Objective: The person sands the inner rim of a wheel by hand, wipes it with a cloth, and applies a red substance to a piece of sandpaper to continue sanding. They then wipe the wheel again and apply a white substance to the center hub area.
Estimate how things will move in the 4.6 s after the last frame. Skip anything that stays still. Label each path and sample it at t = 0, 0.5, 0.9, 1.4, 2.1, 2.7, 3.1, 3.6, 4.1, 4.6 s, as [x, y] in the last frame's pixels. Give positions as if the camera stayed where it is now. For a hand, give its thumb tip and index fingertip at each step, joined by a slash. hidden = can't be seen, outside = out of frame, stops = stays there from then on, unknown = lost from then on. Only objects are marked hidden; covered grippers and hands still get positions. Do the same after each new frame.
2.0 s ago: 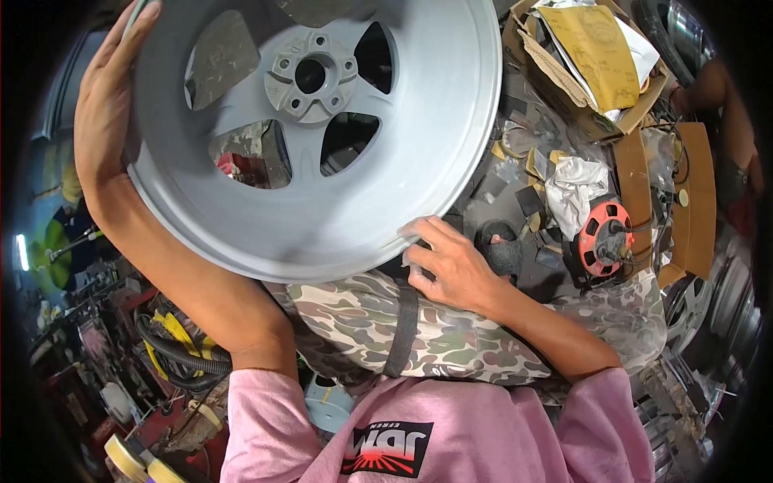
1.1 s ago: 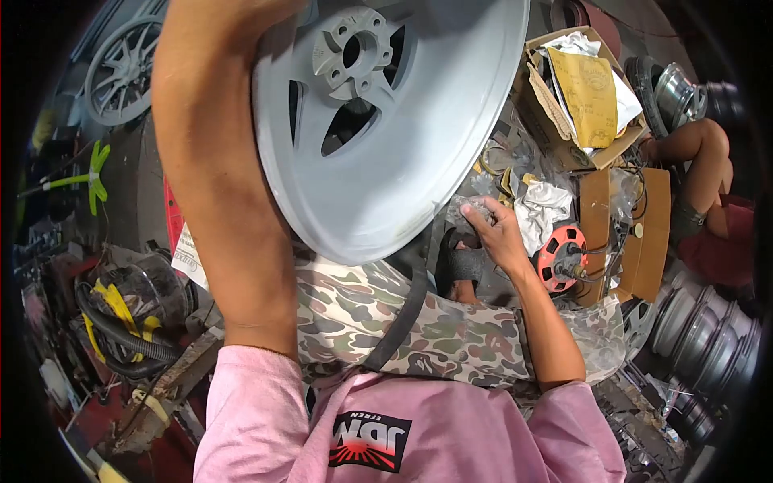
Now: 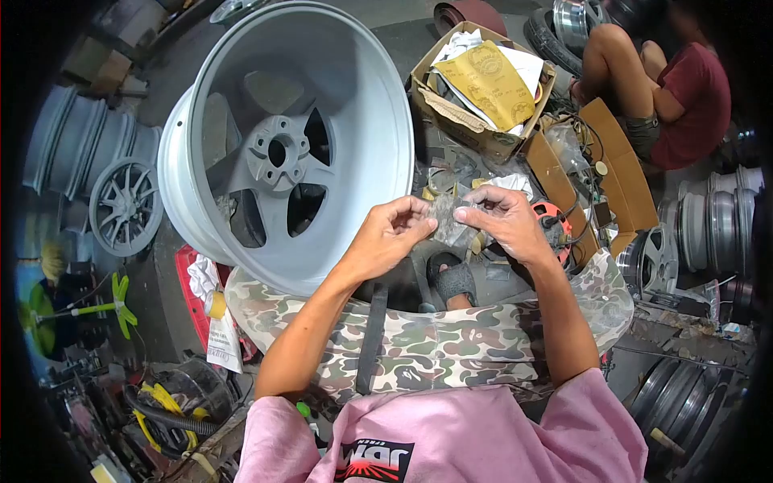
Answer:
grey primed five-spoke wheel: [287, 151] [287, 151] [287, 151] [287, 151] [287, 151] [287, 151] [287, 151] [287, 151] [287, 151] [291, 167]
worn grey sandpaper piece: [448, 219] [450, 228] [444, 217] [443, 212] [443, 235] [436, 235] [435, 217] [437, 207] [419, 222] [382, 251]
left hand: [433, 224]/[432, 225] [432, 234]/[430, 232] [427, 214]/[431, 208] [428, 213]/[432, 213] [427, 220]/[426, 215] [424, 213]/[427, 225] [426, 216]/[425, 219] [428, 212]/[426, 213] [390, 192]/[384, 169] [208, 186]/[179, 162]
right hand: [458, 214]/[463, 212] [452, 224]/[446, 214] [443, 226]/[437, 218] [437, 218]/[451, 211] [437, 228]/[438, 227] [433, 233]/[442, 236] [434, 224]/[450, 226] [436, 216]/[445, 214] [417, 244]/[421, 240] [384, 259]/[381, 248]

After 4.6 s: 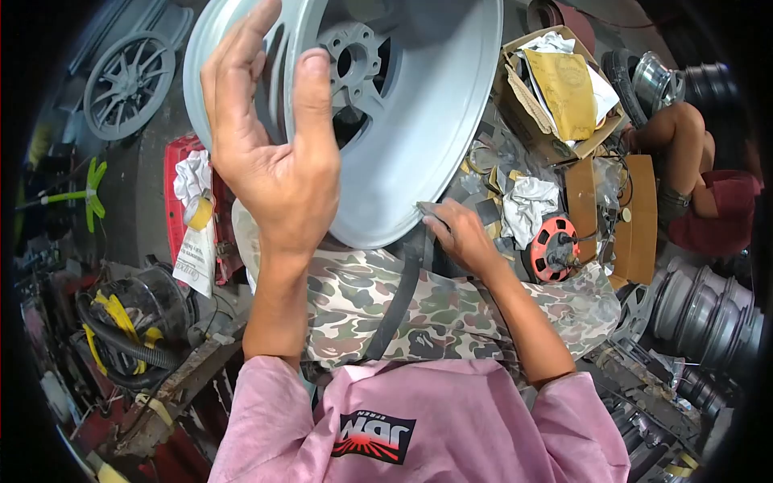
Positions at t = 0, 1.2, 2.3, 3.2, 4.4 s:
grey primed five-spoke wheel: [360, 85] [402, 61] [387, 63] [337, 95] [332, 101]
worn grey sandpaper piece: [428, 211] [405, 213] [406, 215] [401, 220] [401, 222]
left hand: [325, 54]/[289, 2] [304, 74]/[268, 15] [301, 74]/[275, 19] [289, 59]/[252, 14] [286, 53]/[249, 10]
right hand: [428, 220]/[426, 207] [412, 221]/[420, 227] [411, 219]/[418, 222] [413, 230]/[402, 220] [416, 234]/[406, 222]

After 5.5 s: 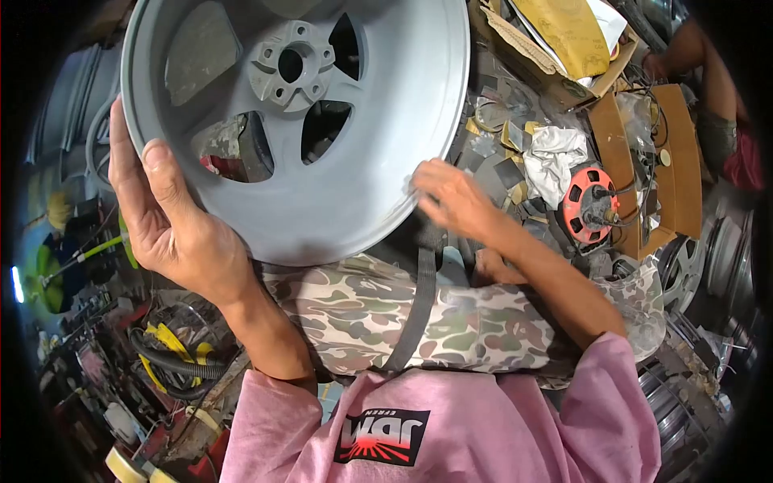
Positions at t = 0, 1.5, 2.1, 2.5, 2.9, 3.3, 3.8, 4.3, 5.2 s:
grey primed five-spoke wheel: [296, 94] [303, 91] [310, 91] [311, 89] [307, 91] [297, 100] [278, 123] [283, 105] [284, 97]
worn grey sandpaper piece: [412, 187] [390, 223] [386, 214] [404, 193] [398, 201] [370, 232] [440, 192] [386, 221] [443, 186]
left hand: [141, 148]/[116, 113] [148, 139]/[124, 106] [147, 144]/[119, 111] [155, 140]/[124, 108] [148, 141]/[118, 112] [145, 145]/[116, 114] [132, 158]/[104, 140] [136, 145]/[114, 117] [133, 152]/[110, 124]
right hand: [420, 201]/[413, 191] [399, 233]/[393, 226] [398, 224]/[390, 215] [411, 202]/[403, 192] [409, 210]/[402, 204] [384, 239]/[376, 230] [450, 205]/[450, 194] [400, 251]/[403, 244] [447, 207]/[449, 195]

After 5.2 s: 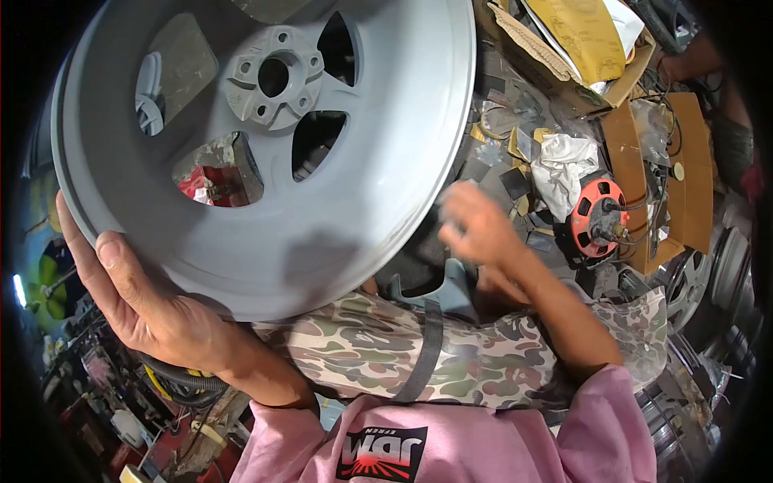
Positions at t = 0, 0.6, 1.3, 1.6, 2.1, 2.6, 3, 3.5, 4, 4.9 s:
grey primed five-spoke wheel: [272, 109] [279, 102] [298, 98] [302, 99] [298, 103] [301, 103] [307, 99] [302, 101] [310, 98] [311, 101]
dark grey sandpaper square: hidden [490, 176] [334, 267] [383, 85] [363, 117] [338, 175] [343, 202] [347, 153] [364, 160] [334, 161]
left hand: [93, 245]/[68, 205] [95, 239]/[73, 192] [104, 241]/[75, 192] [109, 243]/[78, 193] [77, 284]/[91, 235] [163, 217]/[183, 184] [172, 214]/[190, 184] [162, 220]/[183, 187] [171, 215]/[190, 185] [172, 216]/[189, 185]
right hand: [449, 230]/[451, 218] [479, 194]/[484, 177] [382, 280]/[351, 268] [399, 96]/[389, 81] [367, 144]/[367, 139] [348, 184]/[349, 181] [368, 204]/[361, 200] [357, 172]/[359, 159] [387, 166]/[375, 157] [347, 174]/[348, 165]

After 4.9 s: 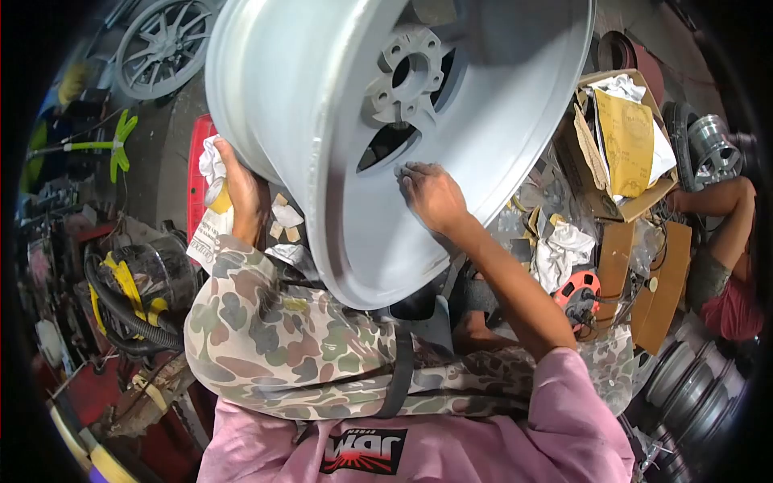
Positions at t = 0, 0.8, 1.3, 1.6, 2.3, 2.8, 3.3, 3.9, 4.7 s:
grey primed five-spoke wheel: [399, 106] [396, 108] [395, 107] [395, 107] [394, 106] [393, 105] [390, 83] [373, 86] [373, 97]
dark grey sandpaper square: [405, 173] [441, 141] [380, 176] [434, 148] [501, 101] [500, 115] [461, 82] stops
white cloth rag: [563, 252] [563, 252] [563, 252] [563, 252] [563, 252] [563, 252] [561, 251] [587, 261] [413, 194]
right hand: [409, 189]/[408, 181] [439, 156]/[434, 144] [383, 188]/[379, 179] [433, 165]/[431, 159] [486, 142]/[491, 116] [463, 160]/[463, 138] [557, 271]/[560, 260] [580, 207]/[583, 188] [355, 214]/[351, 208]

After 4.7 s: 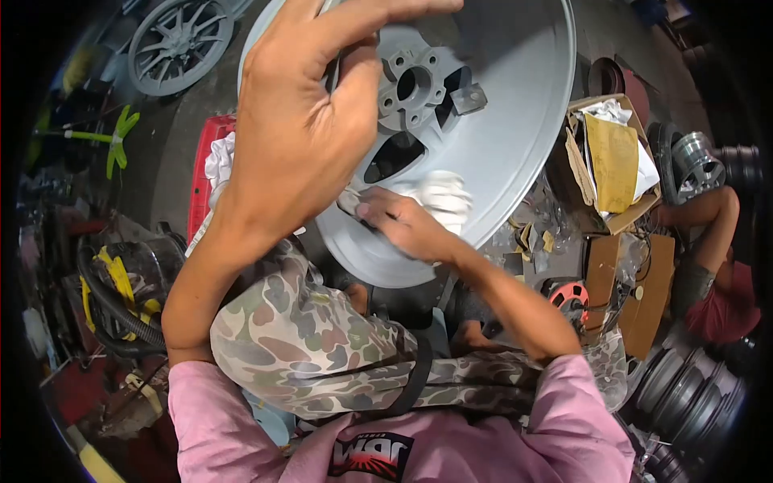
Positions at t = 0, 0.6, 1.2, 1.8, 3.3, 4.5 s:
grey primed five-spoke wheel: [417, 111] [414, 114] [405, 108] [428, 123] [447, 105] [447, 105]
white cloth rag: [432, 202] [428, 174] [408, 205] [592, 212] [555, 226] [555, 226]
left hand: [359, 45]/outside [369, 62]/[440, 38] [344, 60]/[408, 50] [472, 126]/[529, 105] [537, 420]/[538, 422] [524, 403]/[525, 396]
right hand: [371, 220]/[366, 215] [378, 205]/[374, 195] [388, 253]/[390, 242] [602, 238]/[608, 226] [530, 395]/[528, 398] [524, 397]/[521, 397]

